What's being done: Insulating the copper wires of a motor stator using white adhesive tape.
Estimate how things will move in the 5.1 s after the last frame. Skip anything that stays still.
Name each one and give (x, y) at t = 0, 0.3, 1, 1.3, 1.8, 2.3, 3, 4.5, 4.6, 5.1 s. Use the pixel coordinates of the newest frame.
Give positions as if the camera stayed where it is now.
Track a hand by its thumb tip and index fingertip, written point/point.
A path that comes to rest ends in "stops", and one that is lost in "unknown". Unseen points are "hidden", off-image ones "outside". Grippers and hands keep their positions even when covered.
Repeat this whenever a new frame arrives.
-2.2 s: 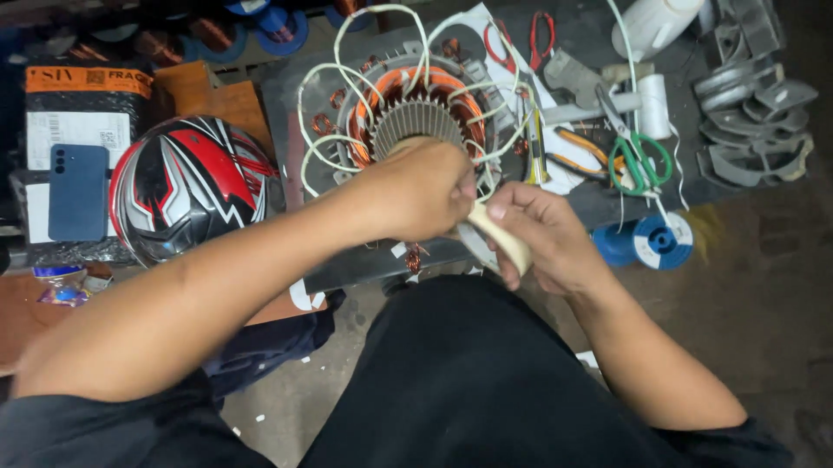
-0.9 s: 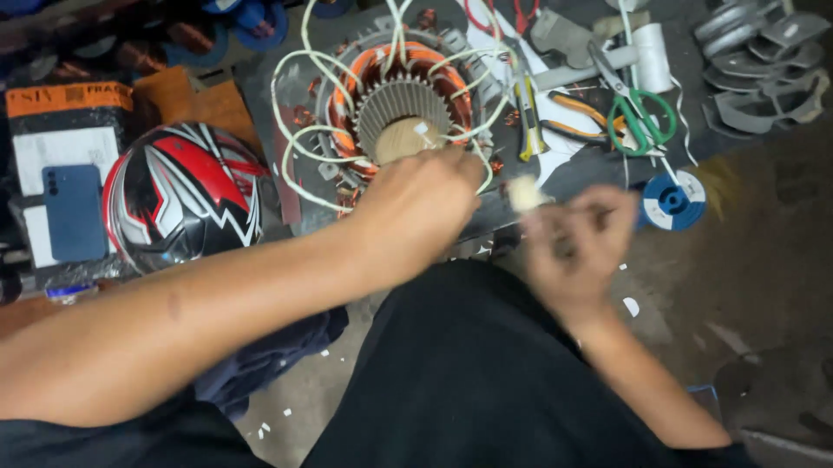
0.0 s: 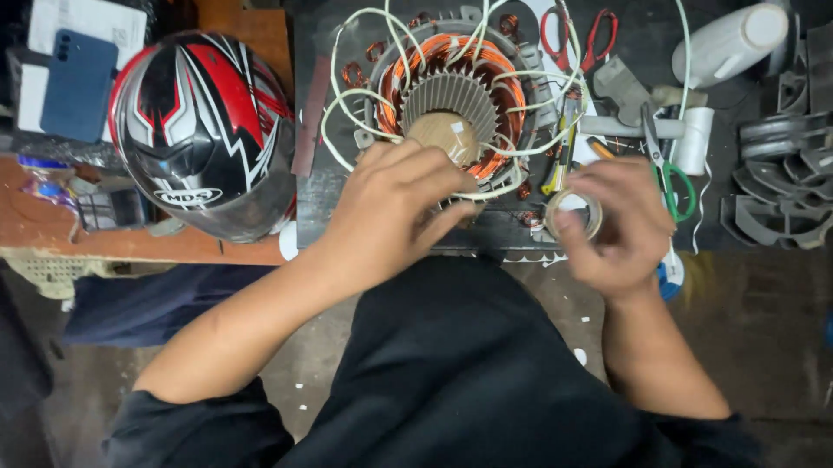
left hand: (469, 209)/(472, 190) (471, 205)/(456, 204) (455, 187)/(443, 189) (467, 187)/(456, 192) (459, 203)/(460, 200) (460, 233)/(467, 156) (423, 189)/(424, 193) (423, 194)/(420, 208) (427, 197)/(421, 207) (475, 212)/(445, 201)
right hand: (552, 207)/(569, 179) (487, 200)/(489, 200) (486, 202)/(491, 191) (482, 206)/(489, 199) (485, 209)/(487, 200) (489, 202)/(495, 190) (465, 202)/(481, 196) (473, 235)/(462, 176) (504, 209)/(501, 168) (485, 207)/(499, 202)

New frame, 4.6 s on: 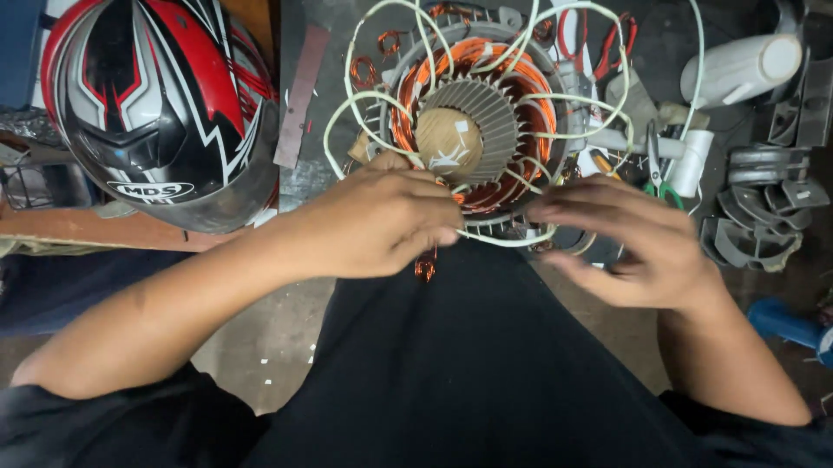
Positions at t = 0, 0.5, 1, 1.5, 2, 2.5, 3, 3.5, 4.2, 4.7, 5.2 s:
roll of white adhesive tape: (573, 239) (573, 239) (573, 239) (573, 239) (573, 239) (573, 239) (573, 239) (576, 239) (579, 239) (540, 316) (528, 305)
motor stator with copper windings: (474, 122) (474, 122) (474, 122) (474, 122) (470, 120) (472, 125) (489, 139) stops
left hand: (453, 236)/(442, 242) (509, 263)/(472, 241) (479, 256)/(481, 227) (397, 270)/(394, 234) (385, 228)/(362, 162) (380, 160)/(390, 117) (327, 213)/(359, 178) (524, 275)/(493, 276) (500, 261)/(502, 235) (504, 272)/(516, 255) (531, 289)/(524, 250)
right hand: (538, 259)/(544, 219) (519, 256)/(533, 251) (515, 242)/(505, 229) (610, 254)/(609, 256) (541, 166)/(545, 123) (513, 245)/(528, 181) (583, 268)/(582, 266) (566, 253)/(544, 239) (564, 263)/(574, 254) (562, 364)/(539, 356) (535, 349)/(512, 314)

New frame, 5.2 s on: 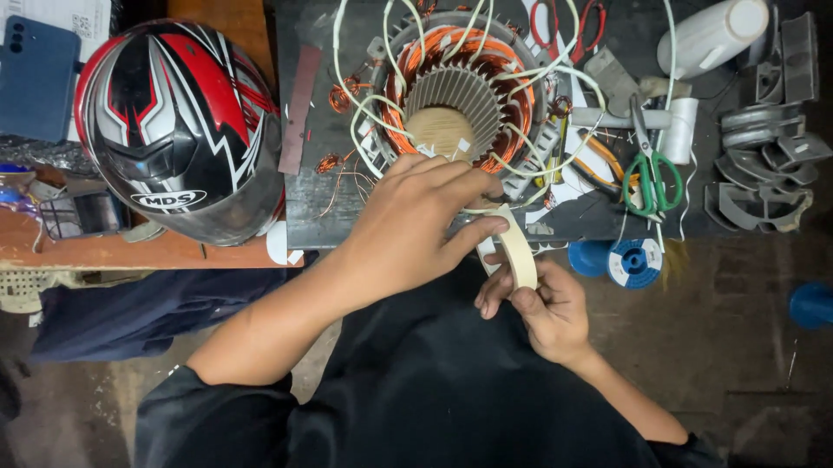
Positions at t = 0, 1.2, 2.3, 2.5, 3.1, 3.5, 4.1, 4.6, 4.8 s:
roll of white adhesive tape: (510, 251) (488, 169) (499, 150) (497, 72) (514, 65) (518, 200) (494, 186) (509, 157) (502, 158)
left hand: (506, 228)/(497, 195) (466, 123)/(466, 126) (496, 140)/(487, 120) (492, 129)/(487, 119) (495, 140)/(473, 152) (486, 144)/(498, 140) (487, 138)/(484, 140) (489, 120)/(473, 122) (496, 126)/(477, 122)
right hand: (522, 294)/(500, 268) (476, 208)/(480, 179) (500, 85)/(495, 61) (504, 72)/(512, 31) (520, 125)/outside (507, 243)/(526, 206) (484, 228)/(513, 168) (475, 90)/(469, 77) (486, 97)/(488, 71)

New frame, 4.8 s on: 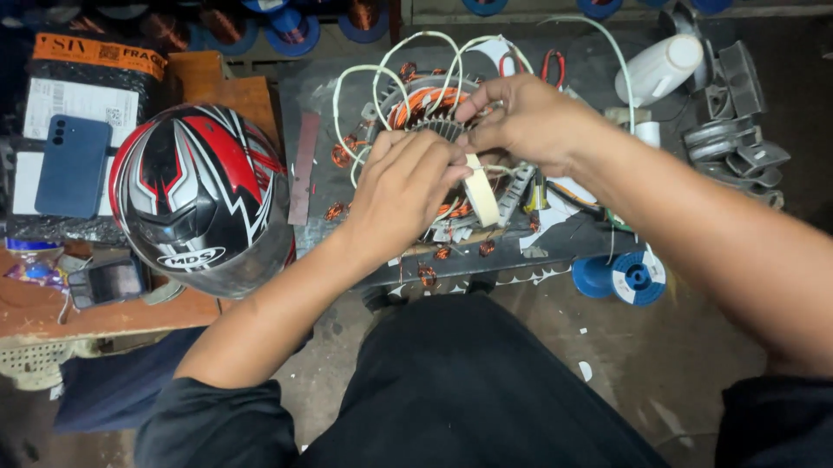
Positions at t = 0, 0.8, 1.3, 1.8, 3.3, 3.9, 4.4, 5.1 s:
roll of white adhesive tape: (479, 192) (476, 120) (502, 212) (483, 190) (497, 214) (510, 279) (509, 293) (534, 260)
left hand: (469, 167)/(453, 166) (471, 156)/(457, 162) (476, 162)/(479, 164) (469, 167)/(471, 163) (491, 182)/(496, 175) (502, 237)/(489, 244) (515, 245)/(500, 246) (526, 214)/(500, 201)
right hand: (462, 143)/(460, 123) (476, 97)/(471, 82) (485, 232)/(500, 206) (560, 155)/(561, 143) (504, 217)/(528, 191) (501, 268)/(509, 242) (517, 250)/(516, 247) (562, 224)/(570, 230)

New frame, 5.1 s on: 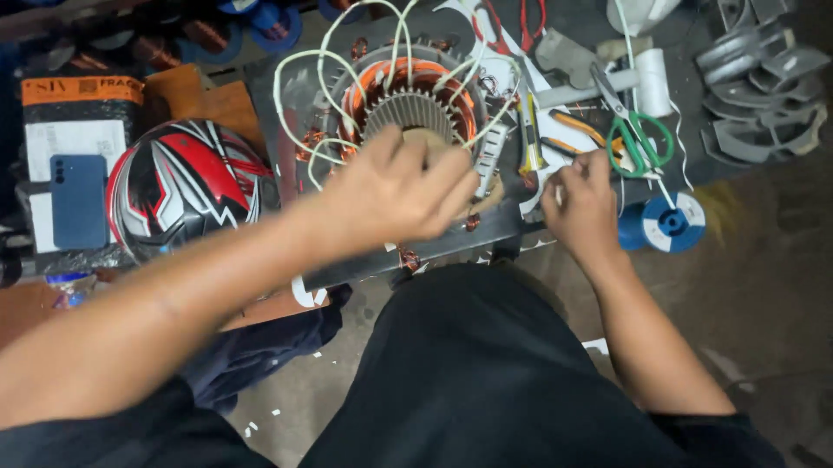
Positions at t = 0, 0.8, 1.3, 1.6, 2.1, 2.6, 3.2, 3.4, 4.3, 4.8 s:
roll of white adhesive tape: (516, 227) (547, 191) stops
left hand: (475, 182)/(448, 172) (466, 185)/(460, 190) (455, 209)/(455, 206) (429, 231)/(423, 203) (443, 204)/(439, 204) (413, 216)/(404, 215) (426, 198)/(419, 197) (421, 197)/(413, 202) (425, 182)/(430, 195) (435, 195)/(436, 196)
right hand: (554, 183)/(562, 188) (561, 149)/(573, 131) (469, 202)/(462, 198) (479, 222)/(472, 198) (465, 206)/(467, 196) (455, 213)/(461, 200) (475, 183)/(480, 174) (468, 187)/(473, 179) (455, 192)/(461, 190) (467, 198)/(464, 190)

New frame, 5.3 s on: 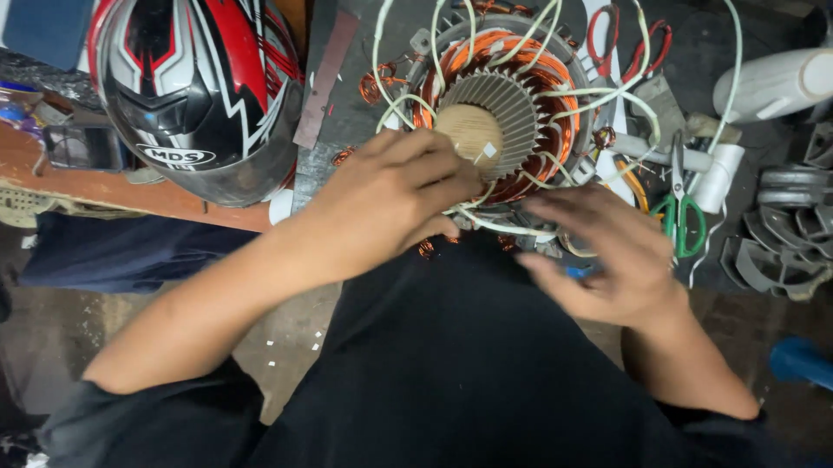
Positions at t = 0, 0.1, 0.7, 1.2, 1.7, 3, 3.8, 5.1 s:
left hand: (466, 236)/(475, 185) (469, 229)/(458, 211) (456, 211)/(451, 211) (453, 201)/(444, 218) (469, 218)/(474, 210) (475, 229)/(453, 227) (515, 234)/(498, 230) (341, 171)/(351, 201)
right hand: (518, 256)/(533, 211) (476, 246)/(491, 205) (509, 242)/(517, 223) (508, 245)/(516, 229) (536, 252)/(539, 213) (497, 246)/(505, 238) (536, 240)/(534, 231) (639, 180)/(641, 163)

